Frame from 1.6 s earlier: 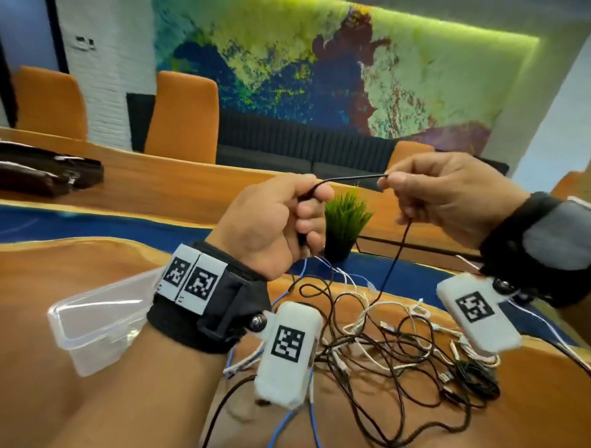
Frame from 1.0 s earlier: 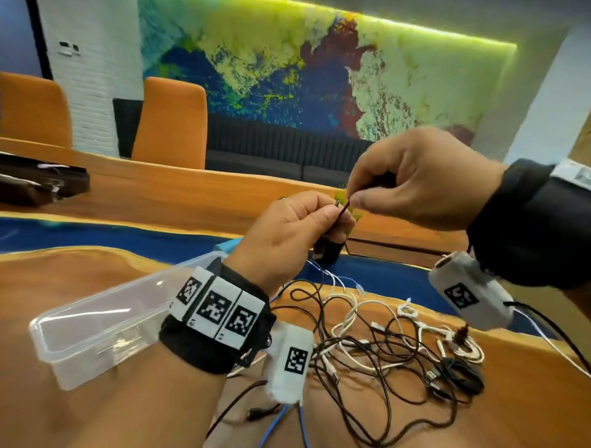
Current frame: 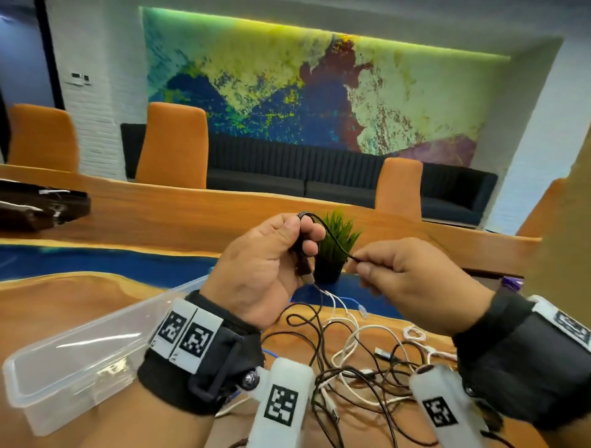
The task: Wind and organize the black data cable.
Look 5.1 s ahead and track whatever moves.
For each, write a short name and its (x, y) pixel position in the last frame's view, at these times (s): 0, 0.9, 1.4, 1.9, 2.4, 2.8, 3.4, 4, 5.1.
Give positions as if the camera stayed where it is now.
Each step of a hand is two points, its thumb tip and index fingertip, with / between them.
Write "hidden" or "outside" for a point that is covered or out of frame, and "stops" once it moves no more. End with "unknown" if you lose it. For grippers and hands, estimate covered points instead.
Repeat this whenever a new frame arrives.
short black data cable: (319, 224) (366, 277) (371, 271) (338, 259) (355, 276) (368, 283) (345, 263) (363, 299) (365, 301)
left hand: (299, 220)/(312, 228) (354, 266)/(365, 274) (343, 260)/(352, 281) (328, 244)/(336, 256) (336, 260)/(345, 280) (349, 264)/(352, 279) (326, 256)/(336, 263) (354, 279)/(358, 289) (359, 272)/(357, 266)
right hand: (357, 262)/(346, 275) (377, 277)/(374, 270) (367, 302)/(360, 296) (393, 286)/(386, 285) (384, 281)/(382, 276) (379, 299)/(360, 294) (347, 308)/(348, 307) (363, 301)/(371, 290) (371, 297)/(372, 299)

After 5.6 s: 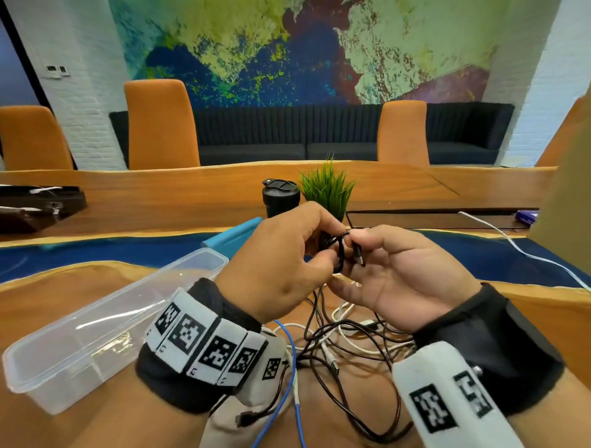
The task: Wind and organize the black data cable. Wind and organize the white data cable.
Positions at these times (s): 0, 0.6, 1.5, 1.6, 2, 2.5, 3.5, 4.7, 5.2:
short black data cable: (338, 249) (375, 264) hidden hidden hidden hidden hidden (471, 329) (471, 329)
thick white data cable: hidden hidden (271, 357) (271, 357) (271, 357) (271, 357) (271, 357) (277, 114) (303, 99)
left hand: (336, 250)/(344, 228) (364, 247)/(372, 232) (363, 267)/(364, 265) (361, 273)/(362, 269) (333, 289)/(340, 292) (308, 291)/(320, 296) (205, 354)/(217, 312) (275, 228)/(278, 228) unknown
right hand: (353, 238)/(345, 237) (386, 250)/(383, 240) (401, 301)/(408, 295) (402, 304)/(410, 298) (410, 263)/(404, 265) (323, 362)/(342, 347) (296, 305)/(310, 305) (330, 66)/(312, 61) unknown

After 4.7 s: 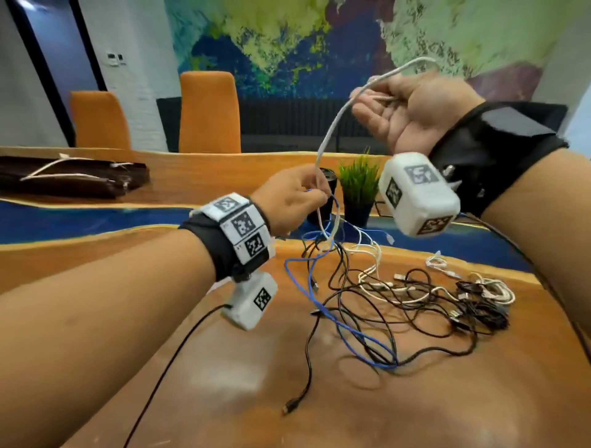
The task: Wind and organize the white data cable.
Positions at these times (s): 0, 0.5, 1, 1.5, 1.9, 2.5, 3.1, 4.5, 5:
thick white data cable: (340, 115) (359, 106) (380, 96) (401, 85) (381, 96) (375, 129) (385, 80) (349, 89) (357, 138)

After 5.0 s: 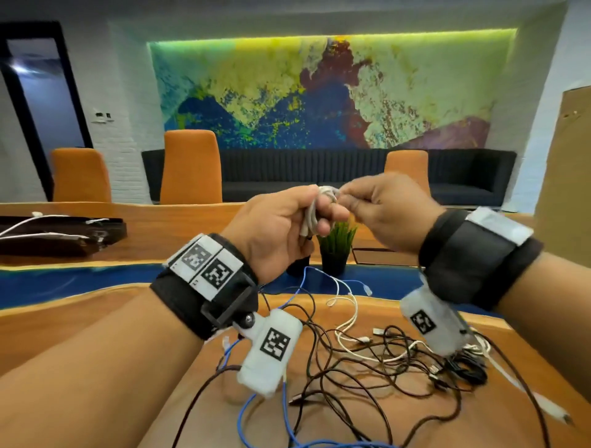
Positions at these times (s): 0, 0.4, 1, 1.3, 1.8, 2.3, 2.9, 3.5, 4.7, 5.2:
thick white data cable: (317, 211) (296, 205) (307, 240) (295, 230) (319, 267) (344, 277) (314, 268) (320, 264) (303, 253) (331, 258)
left hand: (314, 190)/(325, 207) (283, 180)/(293, 189) (307, 217)/(306, 233) (279, 213)/(289, 228) (306, 246)/(316, 266) (337, 257)/(339, 269) (307, 258)/(317, 263) (311, 256)/(322, 262) (293, 246)/(303, 251) (320, 255)/(332, 258)
right hand: (335, 198)/(334, 210) (334, 254)/(325, 255) (357, 239)/(357, 250) (343, 241)/(349, 265) (333, 272)/(325, 259) (342, 266)/(338, 272) (370, 269)/(361, 269) (366, 258)/(358, 253) (367, 274)/(357, 274) (362, 254)/(354, 252)

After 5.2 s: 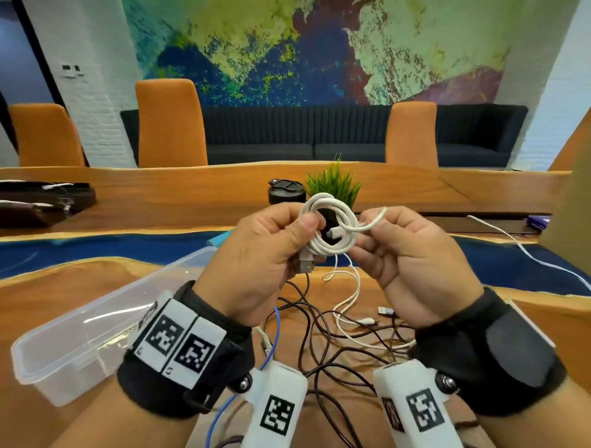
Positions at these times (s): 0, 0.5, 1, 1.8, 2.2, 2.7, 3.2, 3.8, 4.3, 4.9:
thick white data cable: (329, 224) (315, 223) (328, 227) (329, 244) (318, 237) (325, 248) (318, 244) (340, 235) (364, 247) (504, 329)
left hand: (313, 221)/(330, 225) (314, 218)/(329, 221) (317, 215)/(329, 212) (326, 224)/(339, 237) (322, 220)/(331, 220) (321, 231)/(341, 245) (347, 244)/(342, 245) (313, 219)/(325, 218) (337, 233)/(334, 222) (260, 188)/(281, 188)
right hand: (372, 219)/(361, 216) (365, 227)/(347, 216) (332, 252)/(325, 239) (343, 241)/(336, 234) (326, 245)/(334, 230) (342, 249)/(334, 241) (333, 252)/(330, 250) (348, 236)/(331, 234) (361, 233)/(358, 239) (522, 319)/(527, 324)

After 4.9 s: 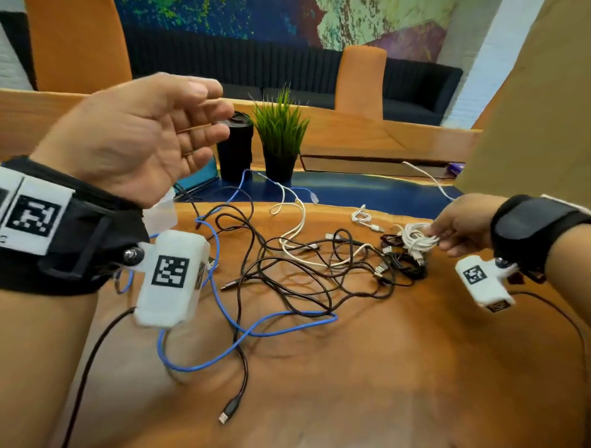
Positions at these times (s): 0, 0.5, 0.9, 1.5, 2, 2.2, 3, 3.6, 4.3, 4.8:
thick white data cable: (418, 238) hidden hidden hidden (407, 229) (407, 229) (407, 229) (407, 229) (407, 229) hidden
thin white data cable: (294, 236) (294, 236) (294, 236) (291, 228) (296, 112) (314, 4) outside (240, 102) (217, 37) (204, 66)
left hand: (199, 89)/(223, 90) (211, 96)/(238, 98) (190, 74)/(216, 72) (195, 66)/(220, 64) (207, 86)/(230, 78) (224, 94)/(232, 90) (157, 58)/(195, 56) (180, 98)/(199, 78) (219, 102)/(244, 114) (222, 104)/(247, 119)
right hand: (433, 237)/(436, 241) (358, 188)/(358, 194) (298, 223)/(296, 215) (299, 209)/(282, 189) (304, 89)/(312, 98) outside outside (308, 52)/(307, 56) (254, 62)/(256, 75) (228, 122)/(256, 136)

